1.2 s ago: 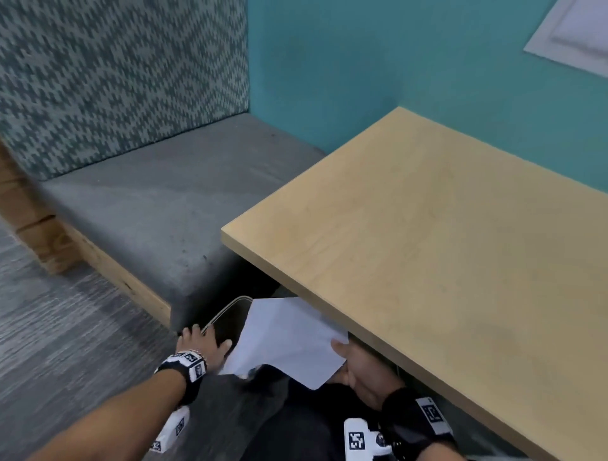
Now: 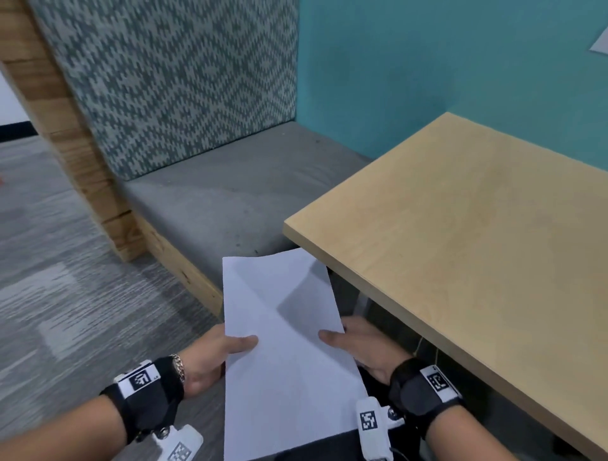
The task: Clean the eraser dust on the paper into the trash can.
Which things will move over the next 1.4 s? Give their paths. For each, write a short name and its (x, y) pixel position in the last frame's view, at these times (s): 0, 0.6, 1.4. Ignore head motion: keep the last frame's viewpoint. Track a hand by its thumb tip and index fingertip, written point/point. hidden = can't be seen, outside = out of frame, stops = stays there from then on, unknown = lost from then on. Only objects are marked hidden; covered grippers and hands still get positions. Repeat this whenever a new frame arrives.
white sheet of paper: (285, 352) (222, 337) outside
left hand: (257, 344)/(265, 334) (198, 415)/(210, 361) (567, 256)/(570, 215)
right hand: (319, 329)/(315, 329) (295, 315)/(282, 310) outside

